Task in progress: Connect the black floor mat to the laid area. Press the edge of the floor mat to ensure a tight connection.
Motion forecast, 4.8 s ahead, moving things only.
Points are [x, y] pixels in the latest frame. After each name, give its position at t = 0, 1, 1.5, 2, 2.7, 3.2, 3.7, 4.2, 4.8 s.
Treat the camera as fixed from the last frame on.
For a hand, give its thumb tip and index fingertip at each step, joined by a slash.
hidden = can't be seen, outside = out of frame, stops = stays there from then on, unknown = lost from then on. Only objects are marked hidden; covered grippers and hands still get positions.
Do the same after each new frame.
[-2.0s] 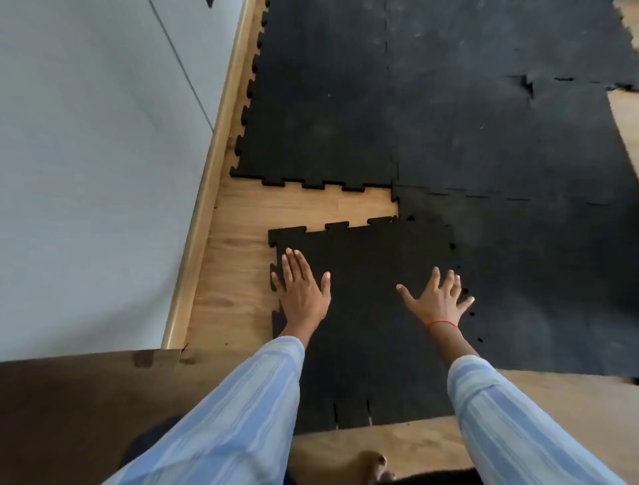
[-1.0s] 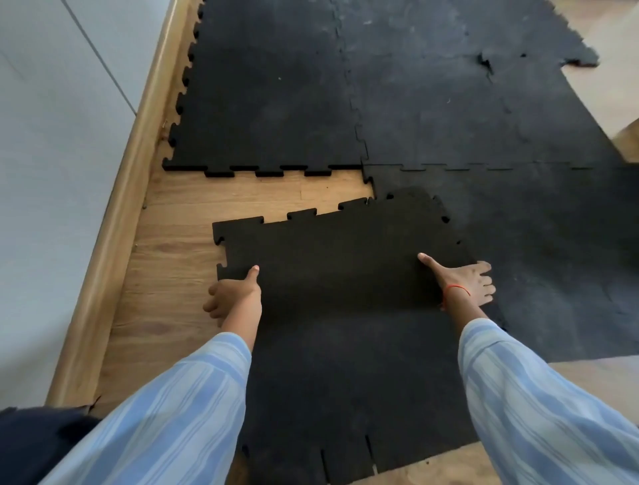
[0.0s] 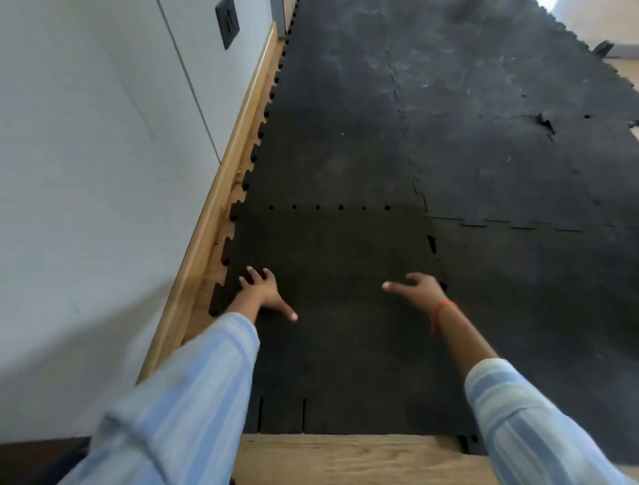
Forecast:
left hand: [295, 315]/[262, 269] [311, 347]/[288, 295] [327, 309]/[293, 280] [309, 240]/[279, 203] [313, 249]/[291, 213] [313, 251]/[295, 209] [313, 253]/[299, 212] [314, 253]/[300, 213] [322, 240]/[302, 213]
right hand: [382, 286]/[407, 277] [365, 313]/[385, 293] [369, 278]/[389, 260] [375, 249]/[422, 221] [384, 261]/[425, 247] [388, 271]/[426, 251] [387, 279]/[420, 263] [400, 267]/[443, 277] [415, 252]/[436, 241]

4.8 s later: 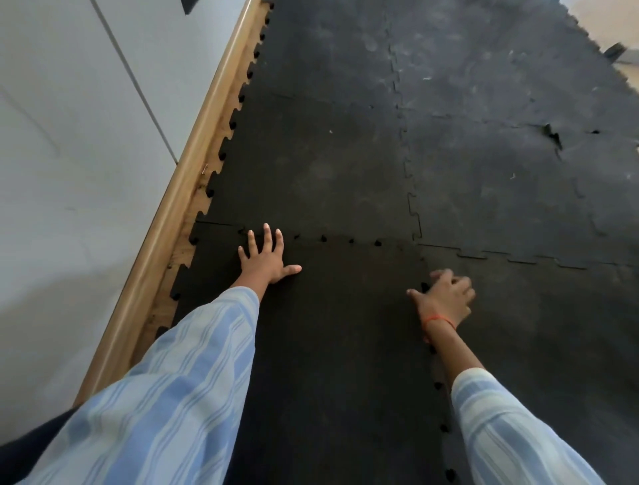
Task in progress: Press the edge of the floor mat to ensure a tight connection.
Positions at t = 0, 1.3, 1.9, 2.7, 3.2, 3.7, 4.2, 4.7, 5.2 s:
left hand: [299, 267]/[278, 231] [335, 286]/[325, 245] [338, 287]/[303, 234] [391, 287]/[398, 264] [410, 302]/[419, 278] [416, 319]/[429, 295] [425, 356]/[440, 329] [426, 407]/[451, 384] [426, 435]/[455, 406]
right hand: [408, 291]/[432, 279] [350, 286]/[387, 245] [361, 292]/[407, 250] [399, 302]/[422, 281] [420, 332]/[438, 312] [422, 349]/[438, 327] [441, 385]/[461, 364] [452, 437]/[484, 429] outside

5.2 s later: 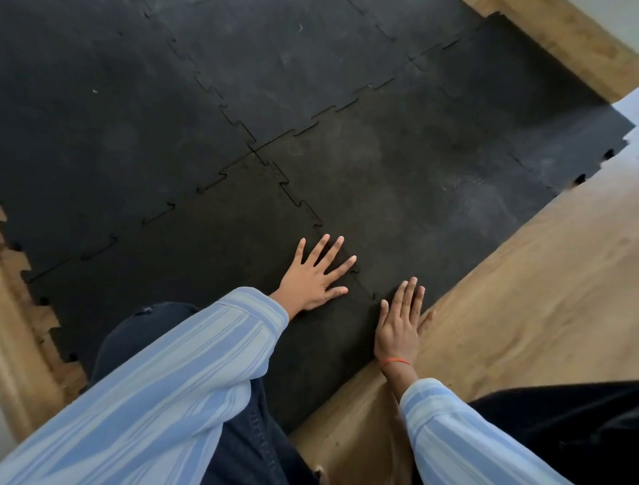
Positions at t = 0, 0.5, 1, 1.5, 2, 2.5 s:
left hand: [346, 285]/[353, 252] [336, 259]/[342, 231] [297, 232]/[293, 205] [265, 206]/[255, 182] [224, 207]/[209, 185] [173, 238]/[150, 216]
right hand: [387, 303]/[408, 284] [356, 301]/[368, 276] [326, 268]/[334, 241] [286, 217]/[288, 191] [239, 182]/[236, 158] [193, 215]/[190, 189]

